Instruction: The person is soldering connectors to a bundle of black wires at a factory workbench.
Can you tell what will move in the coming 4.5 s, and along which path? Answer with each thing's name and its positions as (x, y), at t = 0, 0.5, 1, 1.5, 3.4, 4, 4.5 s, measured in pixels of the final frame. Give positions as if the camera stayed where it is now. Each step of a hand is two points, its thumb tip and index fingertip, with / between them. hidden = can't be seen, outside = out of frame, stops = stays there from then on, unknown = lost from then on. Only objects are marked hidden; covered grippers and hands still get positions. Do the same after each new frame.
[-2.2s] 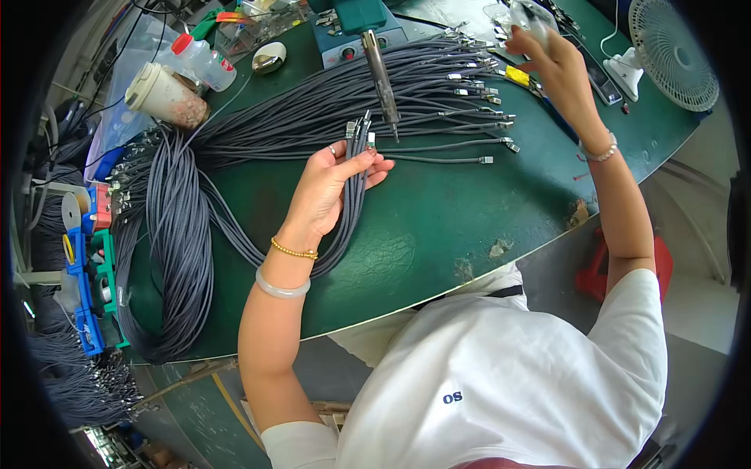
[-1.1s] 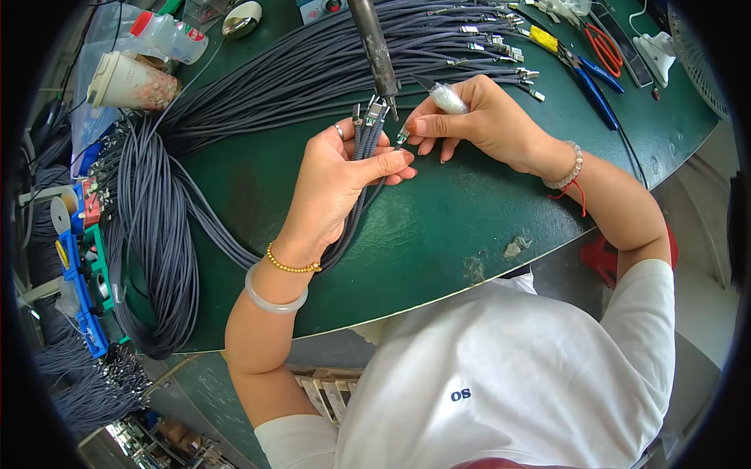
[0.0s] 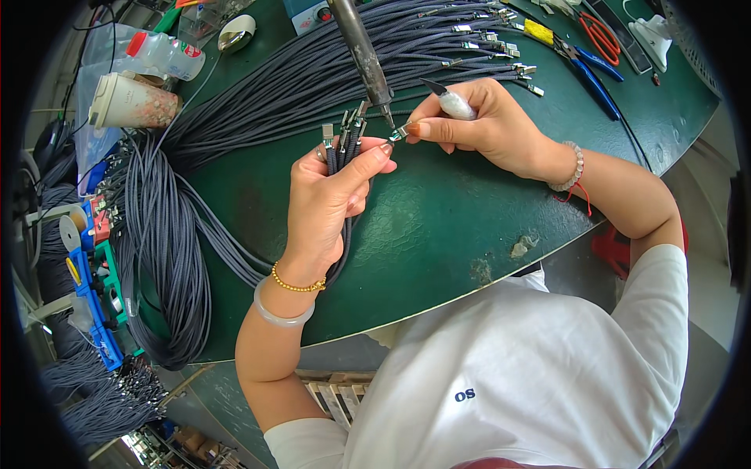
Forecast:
small bunch of black wires with connectors: (347, 232) (344, 235) (343, 223) (345, 231) (362, 230) stops
craft knife with white wrapped handle: (455, 106) (445, 106) (440, 99) (441, 102) (444, 114) (450, 115) (452, 115)
left hand: (381, 151)/(382, 146) (381, 154)/(381, 149) (380, 148)/(378, 143) (382, 151)/(382, 149) (403, 161)/(398, 152) stops
right hand: (419, 130)/(415, 135) (411, 127)/(407, 134) (410, 121)/(406, 130) (413, 124)/(408, 132) (419, 135)/(424, 146) stops

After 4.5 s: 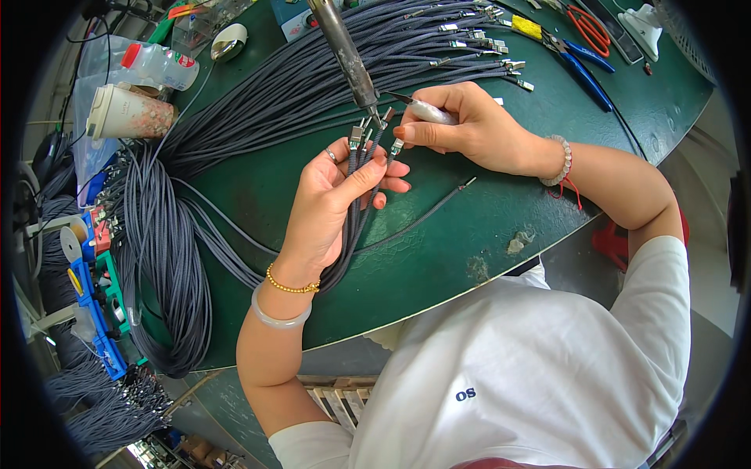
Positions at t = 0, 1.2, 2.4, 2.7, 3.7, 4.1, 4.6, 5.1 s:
small bunch of black wires with connectors: (351, 232) (345, 234) (350, 237) (331, 242) (328, 302) (310, 316) (301, 333) (300, 328)
craft knife with white wrapped handle: (431, 113) (414, 131) (422, 130) (406, 133) (499, 190) (499, 190) hidden hidden
orange-handled scissors: (586, 27) (586, 27) (586, 27) (586, 27) (586, 27) (592, 34) (446, 174) (423, 177)
blue-handled cutting pliers: (578, 63) (578, 63) (578, 63) (578, 63) (592, 69) (566, 91) stops
left hand: (384, 161)/(381, 154) (381, 166)/(367, 156) (385, 163)/(371, 159) (361, 170)/(352, 166) (343, 224)/(333, 217) (318, 243)/(311, 235) (309, 252)/(304, 245) (311, 252)/(306, 243)
right hand: (403, 136)/(412, 142) (393, 158)/(392, 161) (410, 156)/(409, 156) (391, 158)/(399, 163) (607, 92)/(610, 64) (622, 61)/(619, 37) (428, 263)/(436, 244) (402, 250)/(413, 234)

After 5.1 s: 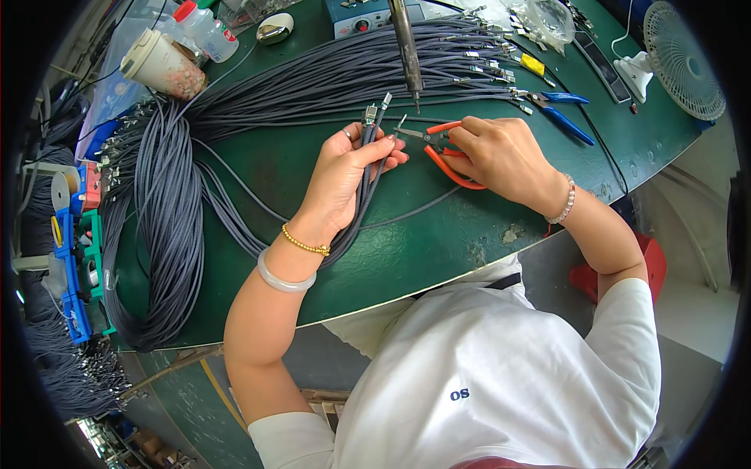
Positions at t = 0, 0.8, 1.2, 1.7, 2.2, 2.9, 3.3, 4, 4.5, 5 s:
small bunch of black wires with connectors: (354, 220) (387, 188) (401, 164) (407, 149) (404, 144) (403, 140) (403, 143) (405, 145) (407, 148) (403, 157)
craft knife with white wrapped handle: hidden (492, 100) (467, 77) (469, 71) (475, 76) (472, 69) (473, 70) (475, 72) (477, 73) (478, 81)
orange-handled scissors: (446, 148) (559, 78) stops
left hand: (392, 140)/(385, 137) (420, 124)/(410, 124) (432, 109)/(424, 109) (440, 104)/(422, 93) (430, 93)/(425, 92) (426, 85)/(422, 87) (425, 86)/(421, 88) unknown
right hand: (455, 155)/(466, 141) (501, 121)/(496, 107) (448, 99)/(443, 103) (445, 80)/(449, 92) (452, 81)/(453, 97) (450, 71)/(448, 86) (452, 71)/(447, 86) (453, 72)/(450, 89) (456, 73)/(454, 93) (453, 87)/(453, 101)

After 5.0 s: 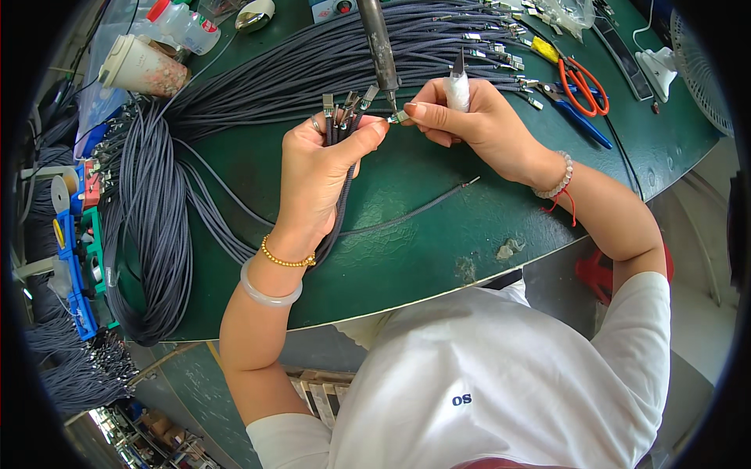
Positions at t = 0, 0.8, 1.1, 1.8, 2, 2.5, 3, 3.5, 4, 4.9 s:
small bunch of black wires with connectors: (339, 213) (368, 205) (367, 201) (372, 199) (373, 202) (371, 201) (366, 204) (357, 217) stops
left hand: (382, 126)/(376, 126) (407, 131)/(405, 123) (405, 126)/(400, 116) (409, 132)/(411, 120) (413, 136)/(411, 124) (403, 126)/(407, 123) (405, 132)/(393, 122) (391, 121)/(369, 111) (389, 120)/(363, 112) (387, 122)/(361, 113)
right hand: (412, 108)/(417, 125) (430, 102)/(432, 113) (429, 100)/(434, 114) (430, 102)/(431, 113) (428, 110)/(428, 117) (428, 110)/(431, 119) (424, 111)/(430, 117) (424, 99)/(426, 115) stops

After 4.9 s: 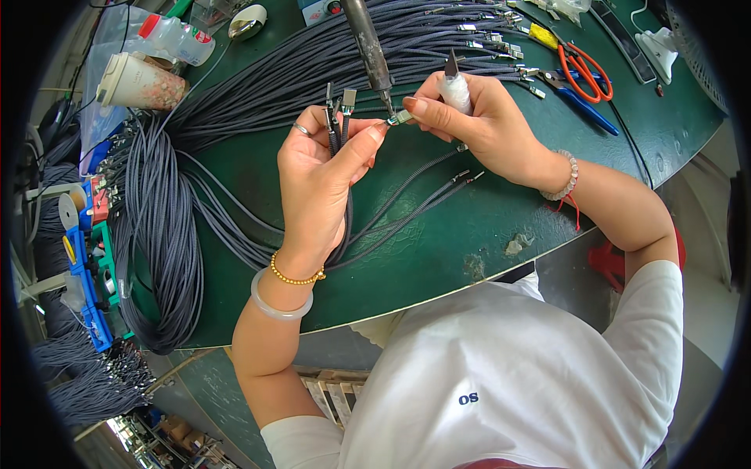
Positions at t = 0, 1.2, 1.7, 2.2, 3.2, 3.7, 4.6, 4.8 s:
small bunch of black wires with connectors: (350, 237) (364, 224) (364, 222) (369, 219) (375, 220) stops
left hand: (377, 133)/(351, 125) (401, 141)/(399, 133) (400, 139)/(390, 129) (407, 140)/(393, 126) (408, 136)/(413, 126) (408, 135)/(408, 116) (394, 133)/(401, 124) (403, 139)/(404, 124)
right hand: (414, 106)/(420, 121) (419, 110)/(423, 119) (421, 110)/(419, 122) (421, 124)/(422, 130) (424, 98)/(418, 109) (430, 100)/(429, 113) (423, 108)/(420, 113) (423, 106)/(421, 113)

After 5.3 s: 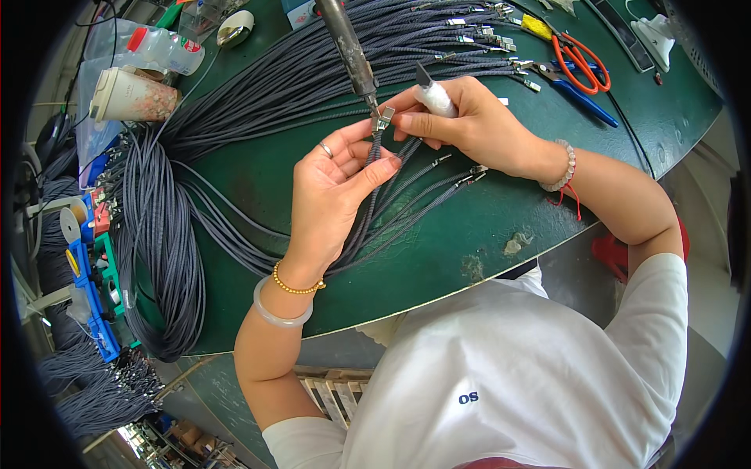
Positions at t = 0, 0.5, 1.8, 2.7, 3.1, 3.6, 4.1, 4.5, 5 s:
small bunch of black wires with connectors: (358, 237) (356, 236) (364, 235) (356, 242) (350, 241) (363, 298) (425, 448) outside outside
craft knife with white wrapped handle: (434, 97) (435, 95) (441, 89) (448, 88) (441, 90) (464, 125) (599, 302) (611, 378) (652, 265)
left hand: (391, 159)/(383, 126) (382, 147)/(369, 122) (385, 151)/(377, 136) (364, 145)/(359, 127) (359, 143)/(354, 128) (384, 189)/(380, 179) (418, 452)/(425, 446) outside outside
right hand: (400, 122)/(386, 118) (396, 127)/(395, 126) (402, 113)/(410, 125) (398, 111)/(402, 129) (393, 114)/(397, 128) (418, 160)/(420, 162) (560, 341)/(547, 314) (581, 405)/(574, 375) (633, 296)/(616, 270)

